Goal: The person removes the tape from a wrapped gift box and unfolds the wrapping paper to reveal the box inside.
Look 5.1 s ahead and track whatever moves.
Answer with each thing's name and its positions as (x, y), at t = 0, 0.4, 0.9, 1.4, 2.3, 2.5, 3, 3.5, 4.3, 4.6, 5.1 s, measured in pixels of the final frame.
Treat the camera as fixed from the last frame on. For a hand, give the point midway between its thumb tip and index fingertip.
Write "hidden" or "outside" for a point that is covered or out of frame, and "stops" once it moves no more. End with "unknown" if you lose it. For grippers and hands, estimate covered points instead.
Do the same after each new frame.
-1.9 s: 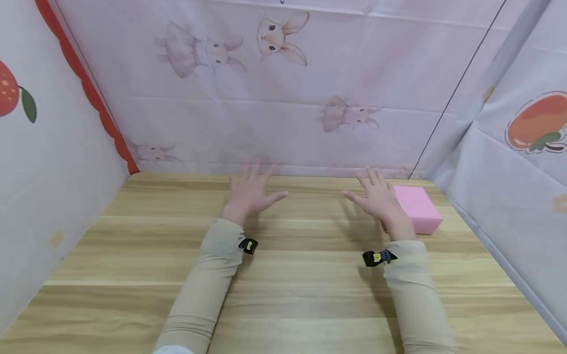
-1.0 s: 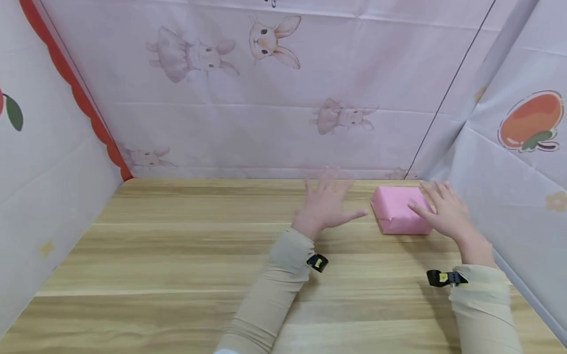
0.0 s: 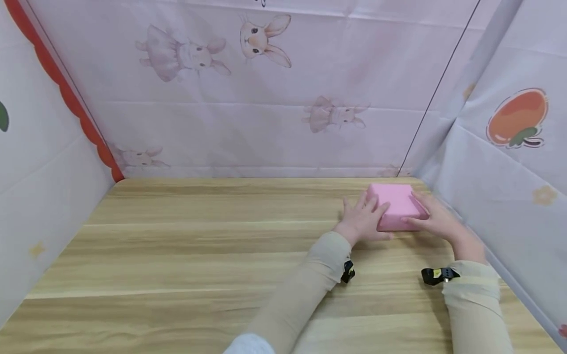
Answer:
pink paper-wrapped gift box: (395, 206) (394, 207) (383, 207) (366, 207) (345, 212) (341, 214) (327, 216) (314, 221) (290, 228) (282, 228) (279, 227)
right hand: (403, 205) (398, 208) (387, 207) (372, 207) (352, 211) (348, 212) (337, 218) (326, 223) (304, 231) (296, 231) (296, 224)

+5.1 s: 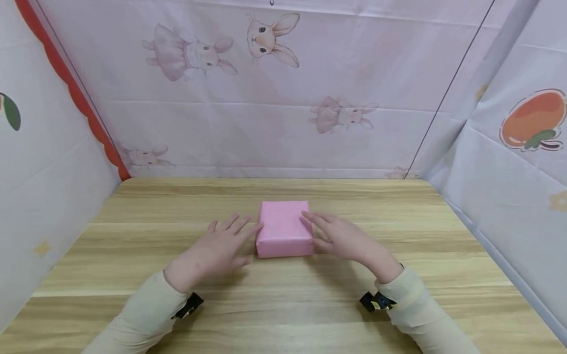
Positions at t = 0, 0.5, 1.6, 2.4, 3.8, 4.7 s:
pink paper-wrapped gift box: (284, 228) (285, 228) (286, 229) (286, 227) (285, 207) (286, 203)
left hand: (253, 240) (254, 204) (261, 208) (262, 209) (258, 195) (255, 195)
right hand: (302, 226) (308, 206) (300, 210) (300, 210) (305, 196) (309, 200)

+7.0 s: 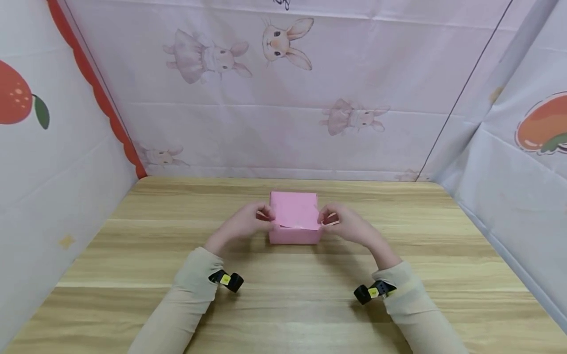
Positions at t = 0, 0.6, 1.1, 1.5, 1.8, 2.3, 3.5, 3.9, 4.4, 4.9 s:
left hand: (271, 222) (270, 211) stops
right hand: (316, 225) (318, 195) (312, 207) (316, 204) (319, 204) (323, 202) (341, 206) (338, 200) (332, 199) (327, 197)

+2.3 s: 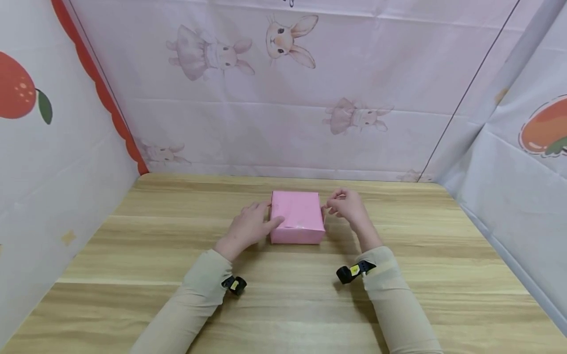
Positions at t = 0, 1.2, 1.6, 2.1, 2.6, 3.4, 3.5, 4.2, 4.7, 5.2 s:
right hand: (324, 201) (342, 205) (339, 200) (333, 198) (329, 196) (307, 208) (306, 208) (307, 206) (314, 205) (320, 207)

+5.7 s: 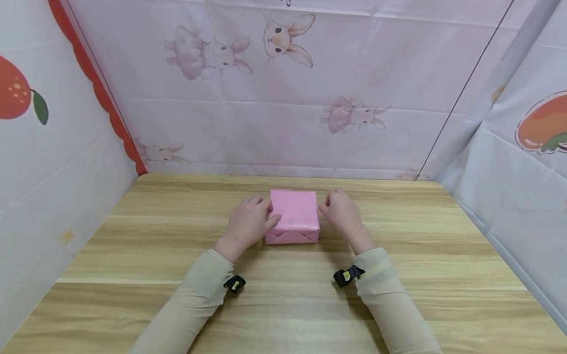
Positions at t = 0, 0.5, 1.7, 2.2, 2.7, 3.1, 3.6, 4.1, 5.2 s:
right hand: (321, 207) (323, 203) (320, 202) (312, 198) (303, 206) (304, 205) (307, 206) (315, 206) (325, 209)

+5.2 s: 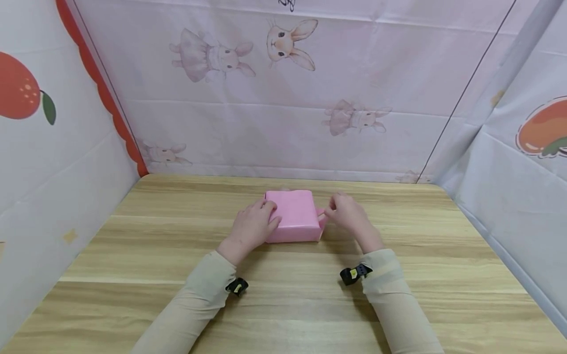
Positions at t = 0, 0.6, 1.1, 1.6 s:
left hand: (274, 213) (275, 210) (276, 202) (275, 198)
right hand: (326, 211) (332, 213) (319, 196) (307, 195)

